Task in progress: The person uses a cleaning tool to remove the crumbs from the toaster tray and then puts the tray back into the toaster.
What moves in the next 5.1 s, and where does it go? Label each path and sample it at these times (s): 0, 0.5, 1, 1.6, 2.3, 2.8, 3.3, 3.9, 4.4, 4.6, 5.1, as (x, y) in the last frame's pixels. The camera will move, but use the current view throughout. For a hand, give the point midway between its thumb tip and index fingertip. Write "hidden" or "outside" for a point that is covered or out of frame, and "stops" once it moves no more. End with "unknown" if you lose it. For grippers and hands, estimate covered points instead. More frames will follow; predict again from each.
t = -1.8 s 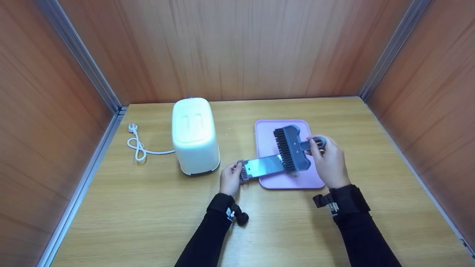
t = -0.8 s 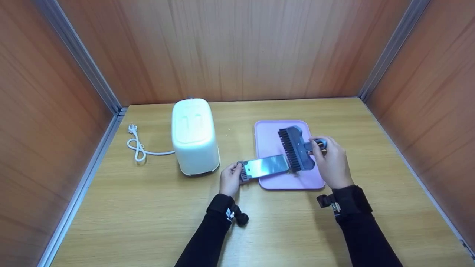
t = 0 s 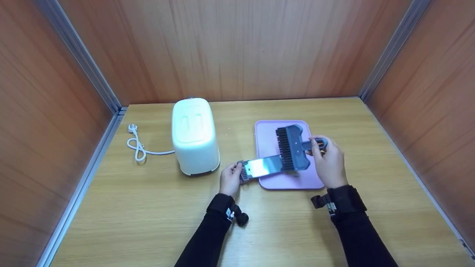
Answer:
blue hand brush with black bristles: (297, 147) (299, 147) (303, 147) (323, 144) (352, 136) (356, 144) (352, 152) stops
right hand: (309, 140) (309, 141) (313, 141) (346, 141) (374, 148) (375, 157) (369, 165) (354, 166) (358, 169) stops

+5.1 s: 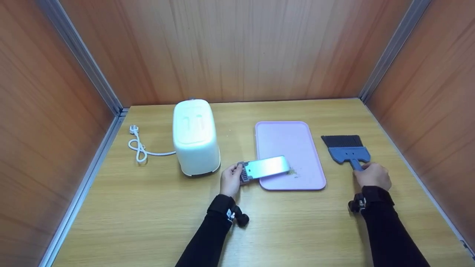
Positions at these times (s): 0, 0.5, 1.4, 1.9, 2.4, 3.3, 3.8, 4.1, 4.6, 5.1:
metal toaster crumb tray: (265, 168) (265, 167) (265, 167) (264, 166) (263, 166) (268, 164) (268, 162) (269, 161) (271, 160) (270, 164)
left hand: (239, 165) (239, 165) (238, 165) (238, 165) (238, 166) (246, 169) (250, 173) (253, 174) (244, 173) (205, 173)
right hand: (356, 171) (355, 173) (355, 173) (347, 163) (318, 166) (264, 180) (261, 178) (262, 178) (266, 177) (267, 181)

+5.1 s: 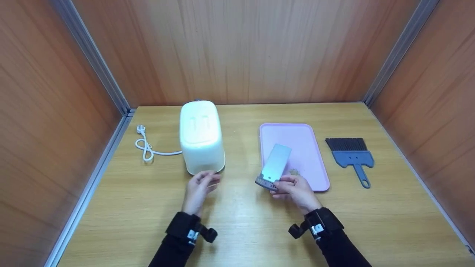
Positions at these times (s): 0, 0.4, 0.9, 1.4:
metal toaster crumb tray: (275, 165) (268, 176) (257, 187) (242, 199)
left hand: (210, 173) (174, 162) (163, 128) (176, 118)
right hand: (271, 182) (268, 193) (258, 204) (244, 216)

